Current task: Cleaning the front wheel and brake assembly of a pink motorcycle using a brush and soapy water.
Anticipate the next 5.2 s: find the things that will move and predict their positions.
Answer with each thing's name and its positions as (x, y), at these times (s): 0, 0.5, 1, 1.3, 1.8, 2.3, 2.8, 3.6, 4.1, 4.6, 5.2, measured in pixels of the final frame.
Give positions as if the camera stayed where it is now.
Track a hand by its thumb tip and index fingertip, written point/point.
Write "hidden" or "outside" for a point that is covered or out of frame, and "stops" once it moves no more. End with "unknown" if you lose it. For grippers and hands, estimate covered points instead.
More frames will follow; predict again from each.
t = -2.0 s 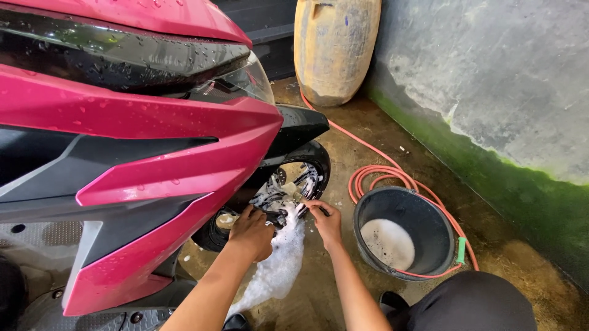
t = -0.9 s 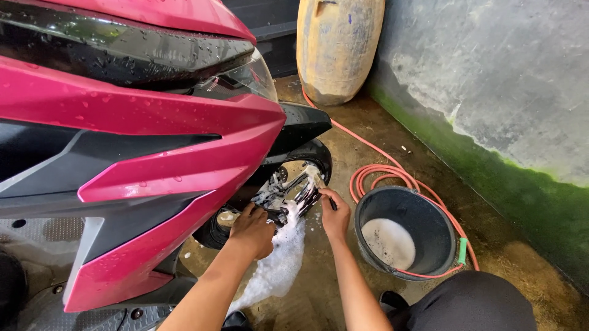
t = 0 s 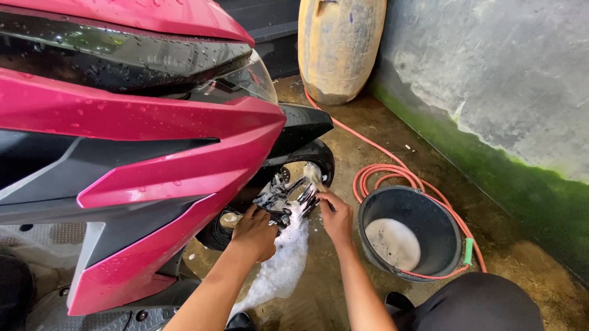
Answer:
small black-handled paintbrush: (319, 188) (318, 186) (318, 185) (322, 184) (321, 185) (318, 192) (313, 196) (358, 207) (360, 240) (379, 217) (377, 215)
left hand: (270, 244)/(271, 231) (271, 244)/(270, 230) (270, 246)/(272, 231) (270, 244)/(272, 231) (269, 244)/(270, 230) (272, 245)/(271, 231) (271, 245)/(271, 231) (314, 239)/(318, 209) (319, 234)/(327, 202) (327, 233)/(333, 211) (326, 236)/(330, 213)
right hand: (323, 199)/(314, 195) (321, 198)/(313, 192) (322, 197)/(313, 192) (327, 198)/(318, 193) (325, 202)/(321, 191) (322, 203)/(318, 195) (316, 206)/(311, 200) (360, 209)/(358, 205) (363, 237)/(363, 239) (379, 224)/(377, 219) (379, 221)/(377, 217)

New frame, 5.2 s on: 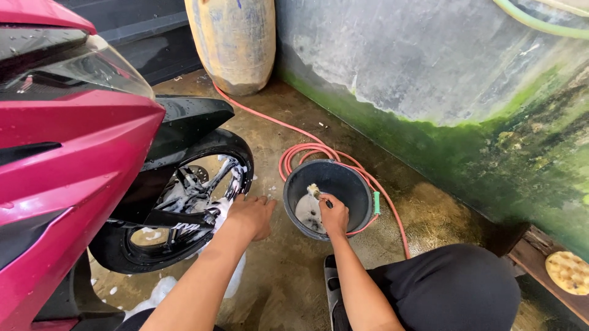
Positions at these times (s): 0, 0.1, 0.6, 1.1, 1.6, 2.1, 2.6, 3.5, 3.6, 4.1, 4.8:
small black-handled paintbrush: (319, 196) (320, 195) (322, 195) (322, 194) (323, 193) (273, 165) (251, 173) (255, 171) (249, 180) (249, 181) (254, 177)
left hand: (268, 228)/(270, 203) (268, 228)/(271, 203) (268, 226)/(272, 201) (271, 228)/(273, 200) (267, 227)/(272, 200) (203, 226)/(208, 207) (195, 242)/(197, 224) (197, 243)/(196, 225) (197, 243)/(196, 225) (198, 242)/(198, 225) (201, 242)/(201, 225)
right hand: (322, 202)/(319, 198) (322, 201)/(320, 197) (324, 201)/(321, 197) (323, 202)/(321, 197) (327, 197)/(324, 192) (282, 174)/(285, 169) (258, 187)/(246, 183) (261, 185)/(253, 178) (252, 189)/(244, 182) (253, 190)/(247, 184) (259, 189)/(252, 182)

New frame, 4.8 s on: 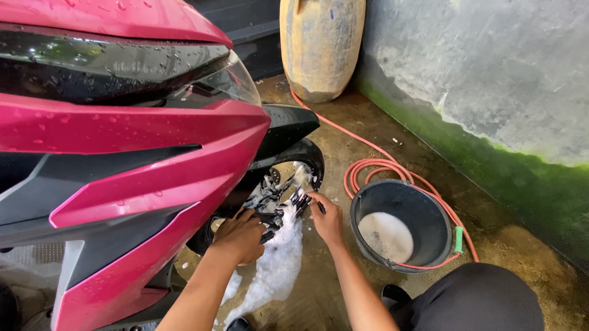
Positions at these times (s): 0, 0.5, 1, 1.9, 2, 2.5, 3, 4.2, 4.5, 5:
small black-handled paintbrush: (310, 191) (313, 187) (309, 191) (309, 189) (312, 184) (313, 185) (312, 186) (299, 199) stops
right hand: (315, 203)/(308, 195) (316, 202)/(310, 193) (313, 202)/(307, 194) (314, 201)/(308, 190) (318, 199)/(312, 187) (317, 201)/(313, 187) (315, 201)/(310, 188) (303, 208)/(297, 198) (300, 211)/(294, 204) (303, 206)/(299, 201)

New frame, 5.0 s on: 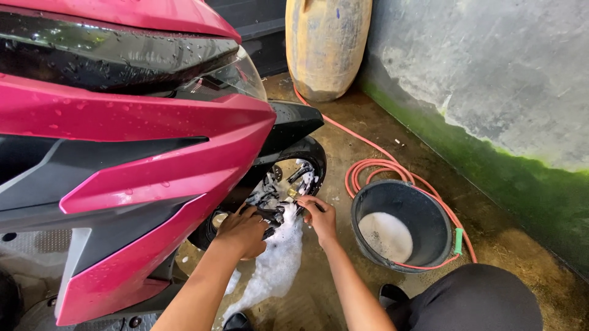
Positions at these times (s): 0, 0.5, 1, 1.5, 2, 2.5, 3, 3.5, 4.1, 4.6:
small black-handled paintbrush: (297, 197) (295, 198) (310, 187) (309, 189) (297, 199) (297, 198) (296, 197) (295, 200) (289, 199) (287, 200)

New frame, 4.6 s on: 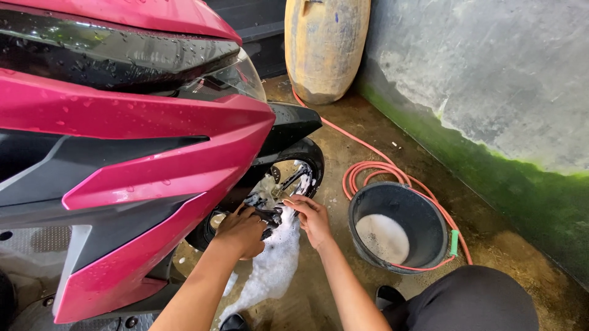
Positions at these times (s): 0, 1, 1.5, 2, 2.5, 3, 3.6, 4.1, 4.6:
small black-handled paintbrush: (284, 200) (284, 195) (283, 198) (285, 195) (292, 195) (300, 193) (310, 183) stops
right hand: (296, 205)/(292, 198) (299, 201)/(295, 194) (297, 203)/(293, 196) (297, 203)/(293, 195) (298, 204)/(292, 197) (303, 201)/(299, 194) (314, 193)/(306, 183) (317, 195)/(310, 186) (315, 199)/(308, 191)

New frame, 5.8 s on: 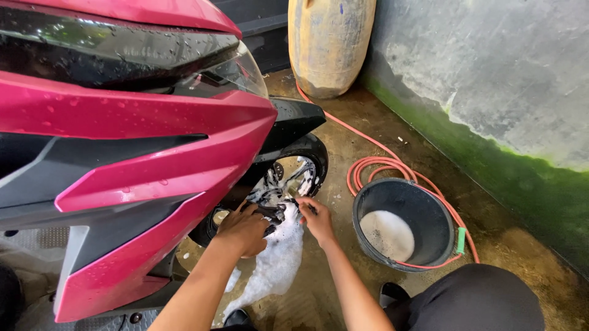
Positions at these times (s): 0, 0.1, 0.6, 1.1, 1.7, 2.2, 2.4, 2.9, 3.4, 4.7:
small black-handled paintbrush: (297, 197) (299, 195) (299, 199) (314, 183) (312, 189) (316, 184) (317, 184) (317, 183) (311, 186) (293, 199)
right hand: (299, 206)/(295, 200) (307, 201)/(304, 197) (308, 206)/(306, 201) (318, 194)/(314, 187) (317, 199)/(312, 190) (317, 198)/(311, 188) (318, 198)/(311, 190) (318, 199)/(312, 191) (314, 198)/(308, 188) (300, 207)/(294, 200)

